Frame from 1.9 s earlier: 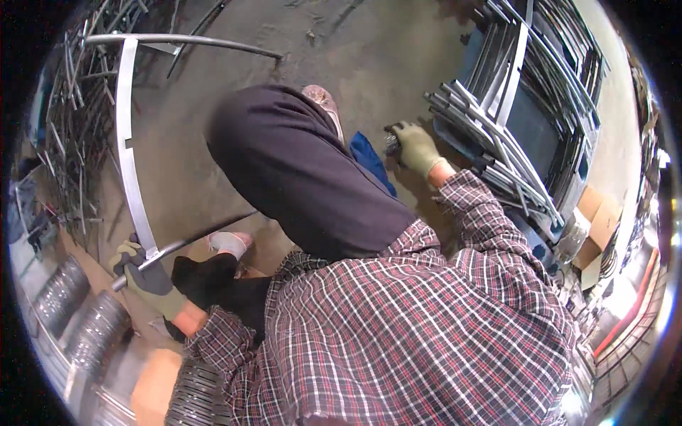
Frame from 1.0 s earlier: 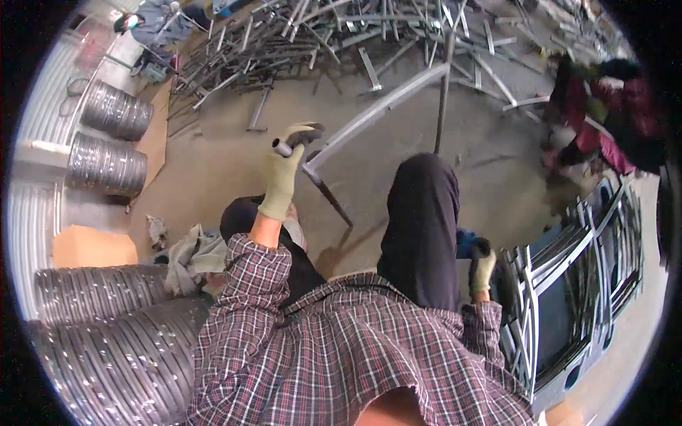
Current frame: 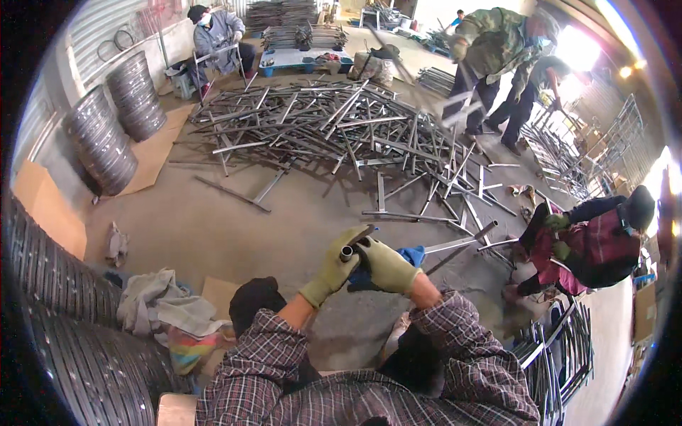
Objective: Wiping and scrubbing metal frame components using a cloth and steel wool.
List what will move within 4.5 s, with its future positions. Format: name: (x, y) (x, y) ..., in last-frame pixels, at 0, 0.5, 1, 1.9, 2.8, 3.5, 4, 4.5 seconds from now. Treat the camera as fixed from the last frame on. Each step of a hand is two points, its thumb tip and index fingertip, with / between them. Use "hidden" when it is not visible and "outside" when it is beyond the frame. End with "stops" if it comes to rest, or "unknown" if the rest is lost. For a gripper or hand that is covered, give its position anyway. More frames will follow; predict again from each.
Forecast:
H-shaped metal tube frame: (424, 251) (416, 249) (413, 250) (363, 249) (360, 246) (357, 247) (354, 244) (268, 233)
blue cloth: (389, 266) (399, 253) (405, 253) (452, 248) (447, 238) (483, 239) (457, 232) (405, 242)
left hand: (357, 258)/(366, 230) (353, 251)/(370, 239) (351, 245)/(350, 239) (384, 258)/(398, 229) (387, 251)/(379, 244) (390, 254)/(382, 246) (374, 249)/(371, 234) (297, 223)/(284, 205)
right hand: (351, 279)/(350, 248) (382, 262)/(384, 251) (394, 258)/(386, 242) (417, 254)/(431, 234) (434, 232)/(429, 228) (498, 228)/(489, 223) (432, 224)/(425, 217) (387, 237)/(390, 228)

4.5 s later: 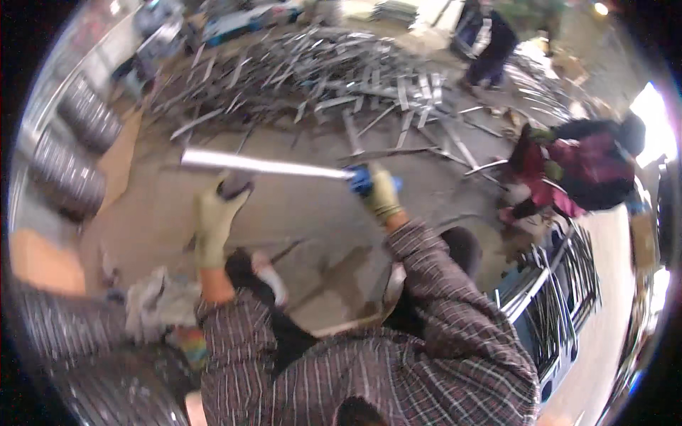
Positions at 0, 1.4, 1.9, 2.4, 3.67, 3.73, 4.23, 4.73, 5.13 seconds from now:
H-shaped metal tube frame: (226, 208) (197, 227) (182, 237) (199, 227) (202, 241) (204, 242) (216, 227) (225, 225) (203, 229)
blue cloth: (367, 180) (349, 165) (384, 201) (250, 140) (277, 155) (264, 165) (375, 144) (249, 158) (260, 204)
left hand: (251, 189)/(234, 174) (209, 206)/(198, 200) (193, 214)/(188, 211) (226, 195)/(215, 188) (219, 199)/(203, 195) (210, 205)/(197, 203) (233, 193)/(221, 186) (240, 191)/(227, 178) (216, 195)/(210, 181)
right hand: (352, 178)/(354, 168) (313, 173)/(314, 158) (394, 179)/(391, 176) (226, 188)/(214, 145) (307, 125)/(301, 142) (284, 135)/(276, 141) (352, 141)/(356, 144) (263, 137)/(252, 133) (261, 211)/(254, 199)

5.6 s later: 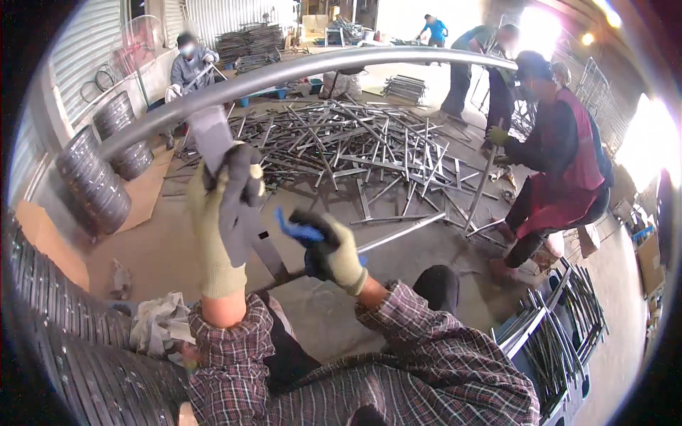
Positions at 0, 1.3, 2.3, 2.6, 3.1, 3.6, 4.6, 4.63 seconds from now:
H-shaped metal tube frame: (241, 208) (267, 292) (181, 279) (144, 287) (215, 268) (159, 279) (184, 306) (187, 305)
blue cloth: (309, 236) (350, 356) (425, 278) (475, 220) (322, 319) (438, 215) (416, 226) (440, 223)
left hand: (239, 154)/(252, 157) (278, 308)/(289, 310) (194, 294)/(214, 279) (165, 304)/(176, 282) (224, 273)/(242, 272) (172, 293)/(191, 277) (205, 317)/(221, 300) (207, 318)/(223, 301)
right hand: (314, 241)/(301, 216) (359, 361)/(350, 341) (432, 273)/(424, 261) (487, 216)/(487, 203) (336, 314)/(317, 301) (446, 207)/(441, 192) (446, 223)/(429, 229) (455, 219)/(439, 225)

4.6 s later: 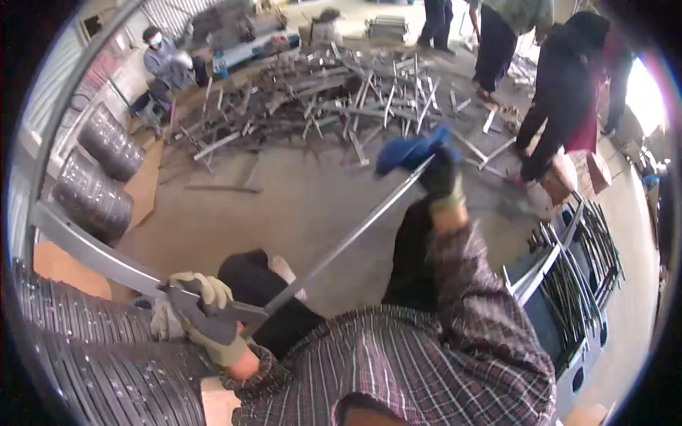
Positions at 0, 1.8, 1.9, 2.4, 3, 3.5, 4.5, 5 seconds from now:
H-shaped metal tube frame: (158, 285) (547, 210) (553, 223) (549, 278) (547, 282) (550, 276) (505, 206) (505, 206)
blue cloth: (416, 152) (470, 290) (472, 297) (489, 305) (490, 304) (494, 303) (489, 234) (362, 233)
left hand: (178, 294)/(190, 274) (516, 186)/(520, 206) (528, 205)/(530, 224) (467, 222)/(469, 231) (452, 223)/(457, 231) (452, 225)/(457, 231) (376, 234)/(381, 231) (330, 262)/(323, 258)
right hand: (432, 146)/(416, 155) (474, 284)/(471, 282) (482, 288)/(479, 290) (509, 301)/(505, 298) (510, 308)/(508, 305) (515, 302)/(511, 305) (491, 231)/(494, 218) (363, 237)/(365, 233)

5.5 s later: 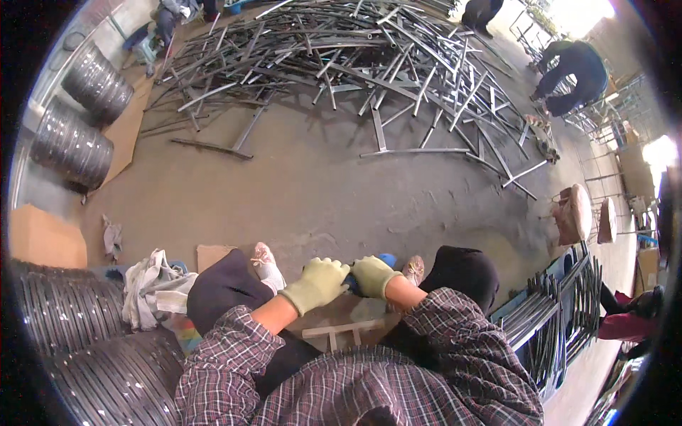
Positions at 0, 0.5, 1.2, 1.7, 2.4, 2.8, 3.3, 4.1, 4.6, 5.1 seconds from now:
blue cloth: (368, 272) (365, 277) (370, 273) (366, 269) (350, 249) (370, 249) (380, 257) (391, 257) (379, 167) (401, 163)
left hand: (346, 288)/(342, 276) (347, 286)/(346, 273) (345, 288)/(346, 275) (336, 285)/(339, 273) (337, 278)/(338, 270) (344, 272)/(340, 264) (351, 282)/(342, 272) (333, 306)/(335, 283) (313, 297)/(319, 268) (324, 298)/(326, 273)
right hand: (355, 287)/(357, 279) (359, 288)/(360, 280) (357, 291)/(355, 283) (348, 288)/(347, 283) (320, 259)/(320, 257) (337, 262)/(339, 258) (351, 282)/(354, 276) (375, 268)/(378, 264) (381, 148)/(393, 137) (396, 161)/(406, 161)

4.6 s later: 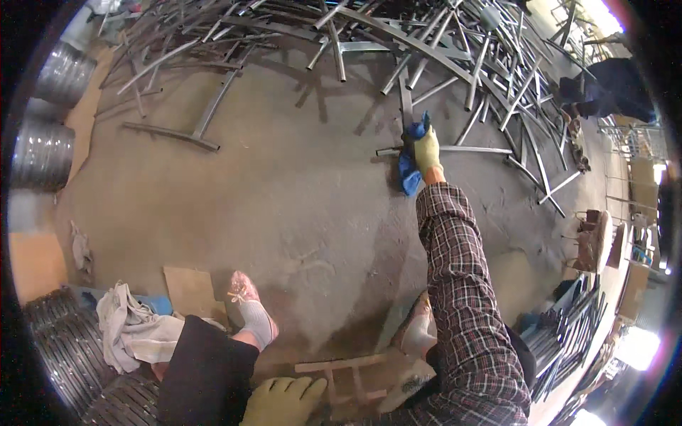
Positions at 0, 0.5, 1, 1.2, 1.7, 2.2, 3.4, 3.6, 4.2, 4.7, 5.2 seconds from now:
blue cloth: (411, 160) (448, 170) (471, 334) (448, 374) (534, 323) (493, 295) (572, 317) hidden hidden hidden hidden
H-shaped metal tube frame: (406, 98) (442, 124) (390, 355) (336, 409) (427, 418) (419, 362) outside hidden hidden hidden hidden
left hand: (315, 409)/(324, 375) (330, 417)/(333, 391) (225, 356)/(215, 323) (119, 278)/(122, 255) (83, 351)/(116, 314) (98, 331)/(131, 285) (87, 353)/(78, 315) (85, 298)/(98, 249) (116, 254)/(134, 205) (120, 249)/(143, 208) (124, 221)/(146, 183)
right hand: (418, 134)/(436, 120) (442, 166)/(454, 166) (464, 340)/(470, 328) (444, 375)/(441, 365) (534, 307)/(530, 287) (523, 279)/(520, 264) (610, 305)/(611, 290) unknown

